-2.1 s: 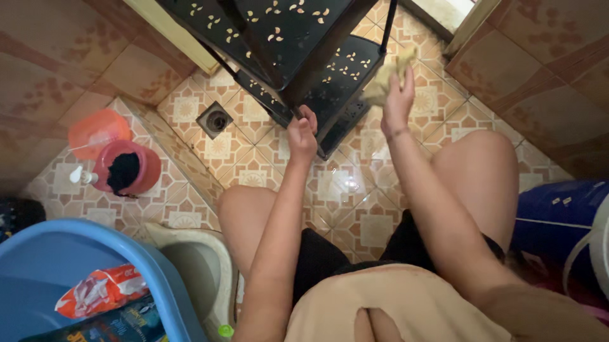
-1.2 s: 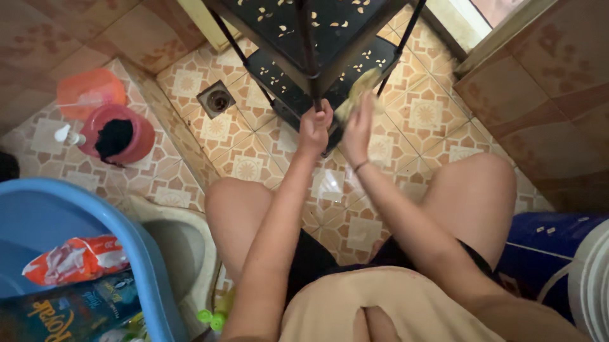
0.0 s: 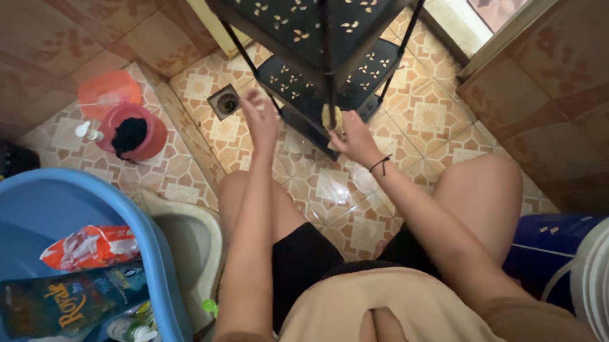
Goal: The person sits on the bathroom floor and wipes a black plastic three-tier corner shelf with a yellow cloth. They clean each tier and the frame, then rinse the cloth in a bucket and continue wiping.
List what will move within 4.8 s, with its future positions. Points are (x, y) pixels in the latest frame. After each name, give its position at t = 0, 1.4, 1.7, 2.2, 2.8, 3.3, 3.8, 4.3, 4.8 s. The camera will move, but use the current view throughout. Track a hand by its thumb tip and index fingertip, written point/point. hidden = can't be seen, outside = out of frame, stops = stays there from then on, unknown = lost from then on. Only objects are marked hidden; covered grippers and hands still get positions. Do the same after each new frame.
black plastic tiered corner shelf: (319, 57) (322, 52) (316, 57) (323, 56) (324, 60) (316, 55) (335, 59) (326, 59) (336, 63)
yellow cloth: (332, 118) (372, 97) (332, 135) (355, 105) (364, 107) (357, 147) hidden hidden hidden
left hand: (267, 97)/(255, 90) (317, 115)/(319, 119) (314, 115)/(316, 121) (319, 117)/(321, 119) (320, 117)/(322, 120) (302, 118)/(306, 126) (304, 118)/(308, 129) (299, 114)/(305, 125) (304, 114)/(307, 119)
right hand: (335, 134)/(339, 118) (379, 84)/(367, 83) (335, 127)/(332, 122) (352, 110)/(364, 102) (365, 110)/(378, 104) (352, 150)/(359, 141) (341, 135)/(337, 128) (352, 101)/(354, 89) (326, 149)/(320, 140)

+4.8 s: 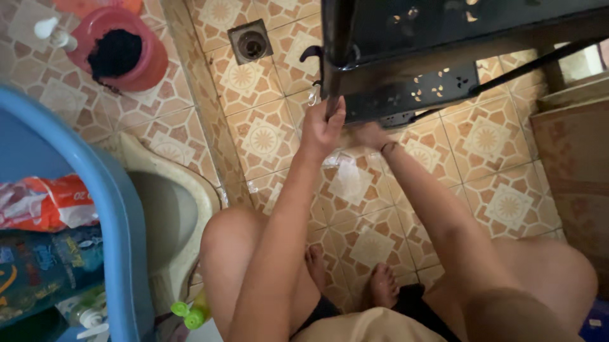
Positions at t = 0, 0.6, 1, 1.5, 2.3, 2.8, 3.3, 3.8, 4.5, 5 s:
black plastic tiered corner shelf: (419, 52) (422, 50) (434, 47) (405, 48) (453, 18) (415, 52) (408, 43) (401, 49) (426, 71) (473, 99)
yellow cloth: hidden (344, 142) (343, 125) (343, 106) (369, 119) (386, 75) (368, 73) (379, 37) (398, 134) (420, 180)
left hand: (344, 108)/(343, 112) (340, 108)/(338, 117) (358, 109)/(354, 102) (391, 115)/(380, 115) (472, 170)/(463, 154) (415, 85)/(399, 59) (413, 80)/(399, 52) (402, 79)/(396, 57) (412, 85)/(409, 63) (419, 106)/(415, 86)
right hand: (344, 130)/(340, 114) (351, 130)/(351, 115) (387, 72)/(393, 58) (363, 107)/(364, 97) (375, 107)/(376, 102) (401, 71)/(407, 64) (375, 86)/(379, 79) (395, 86)/(400, 80) (415, 145)/(419, 139) (418, 176)/(419, 166)

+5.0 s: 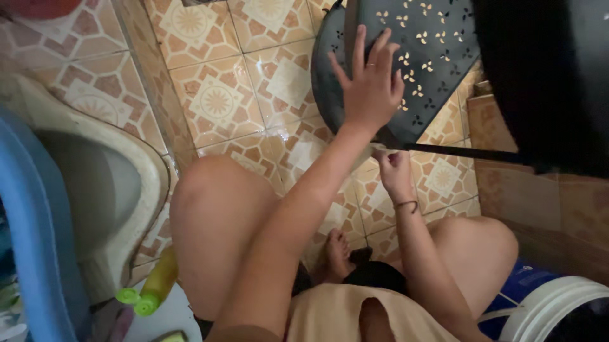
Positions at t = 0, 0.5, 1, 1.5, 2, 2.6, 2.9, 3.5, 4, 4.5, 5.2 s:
black plastic tiered corner shelf: (447, 66) (461, 71) (472, 26) (444, 50) (453, 41) (452, 51) (455, 60) (454, 53) (445, 59) (434, 62) (427, 86)
yellow cloth: (379, 152) (367, 151) (363, 141) (399, 172) (397, 161) (372, 164) (367, 169) (316, 52) (322, 146) (305, 77) (336, 167)
left hand: (394, 70)/(392, 48) (394, 83)/(391, 60) (307, 59)/(294, 53) (293, 102)/(296, 112) (280, 92)/(285, 90) (289, 75)/(300, 88) (289, 80)/(298, 84) (290, 85)/(292, 79) (283, 94)/(293, 88) (272, 91)/(282, 86) (280, 88)/(284, 85)
right hand: (378, 148)/(378, 138) (362, 151)/(366, 151) (370, 148)/(374, 145) (422, 165)/(413, 170) (427, 149)/(421, 153) (398, 153)/(394, 150) (386, 160)/(386, 163) (323, 76)/(318, 55) (332, 158)/(331, 152) (303, 105)/(304, 99) (335, 179)/(336, 173)

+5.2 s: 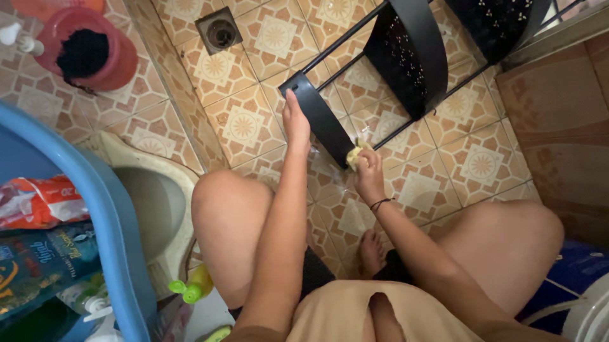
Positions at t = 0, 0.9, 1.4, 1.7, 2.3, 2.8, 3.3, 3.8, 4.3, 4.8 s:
black plastic tiered corner shelf: (428, 57) (428, 51) (433, 31) (435, 13) outside outside hidden outside hidden hidden
yellow cloth: (357, 155) (324, 118) (320, 66) (334, 37) outside hidden hidden hidden outside hidden
left hand: (288, 94)/(295, 91) (290, 94)/(303, 89) (291, 92)/(301, 92) (303, 86)/(301, 92) (252, 0)/outside outside unknown
right hand: (359, 167)/(358, 160) (325, 121)/(324, 103) (328, 36)/(320, 27) (332, 21)/(331, 6) outside outside outside outside outside unknown

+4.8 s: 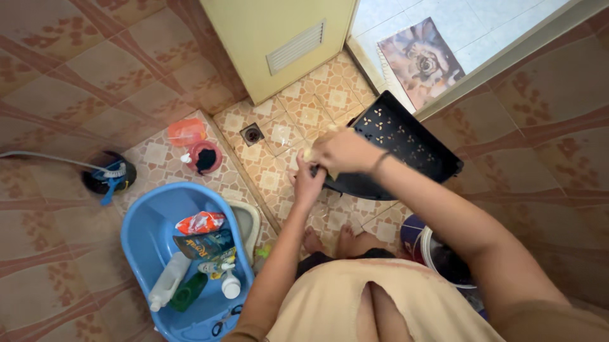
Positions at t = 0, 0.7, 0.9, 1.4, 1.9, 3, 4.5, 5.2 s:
black plastic tiered corner shelf: (390, 152) (383, 157) (376, 161) (383, 149) (382, 149) (380, 139) (385, 127) (375, 137)
yellow cloth: (322, 154) (332, 153) (335, 153) (389, 88) (398, 94) (462, 156) (367, 135) (373, 89)
left hand: (324, 168)/(306, 151) (312, 168)/(288, 155) (309, 167)/(282, 154) (318, 160)/(300, 143) (368, 96)/(357, 106) (365, 85)/(355, 99) (354, 82)/(345, 94) (352, 88)/(347, 93)
right hand: (325, 160)/(325, 155) (299, 161)/(309, 157) (331, 155)/(329, 143) (385, 93)/(385, 85) (392, 103)/(394, 94) (440, 144)/(433, 139) (344, 148)/(341, 140) (362, 109)/(366, 102)

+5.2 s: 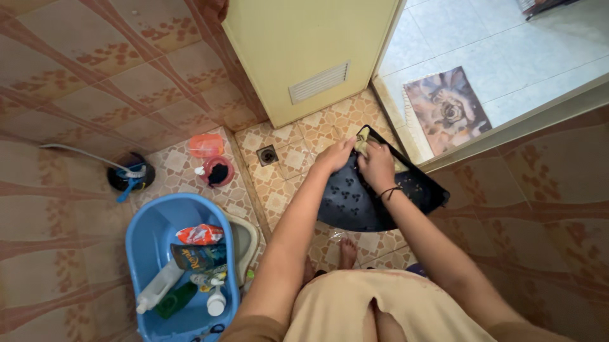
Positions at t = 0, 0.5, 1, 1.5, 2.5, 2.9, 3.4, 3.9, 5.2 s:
black plastic tiered corner shelf: (371, 188) (385, 187) (375, 182) (387, 179) (389, 175) (388, 174) (373, 171) (366, 186) (369, 184)
yellow cloth: (369, 144) (351, 188) (403, 188) (363, 190) (375, 192) (377, 196) (368, 196) (333, 203) (347, 202)
left hand: (352, 140)/(350, 142) (360, 144)/(353, 149) (358, 138)/(352, 148) (355, 139)/(350, 146) (355, 134)/(350, 145) (357, 138)/(352, 145) (346, 140)/(336, 140) (304, 185)/(301, 183) (301, 183)/(298, 181)
right hand: (357, 162)/(362, 155) (336, 217)/(325, 214) (392, 189)/(396, 188) (332, 210)/(319, 208) (329, 209)/(325, 204) (334, 212)/(328, 212) (362, 212)/(357, 212) (340, 190)/(344, 177) (322, 217)/(307, 216)

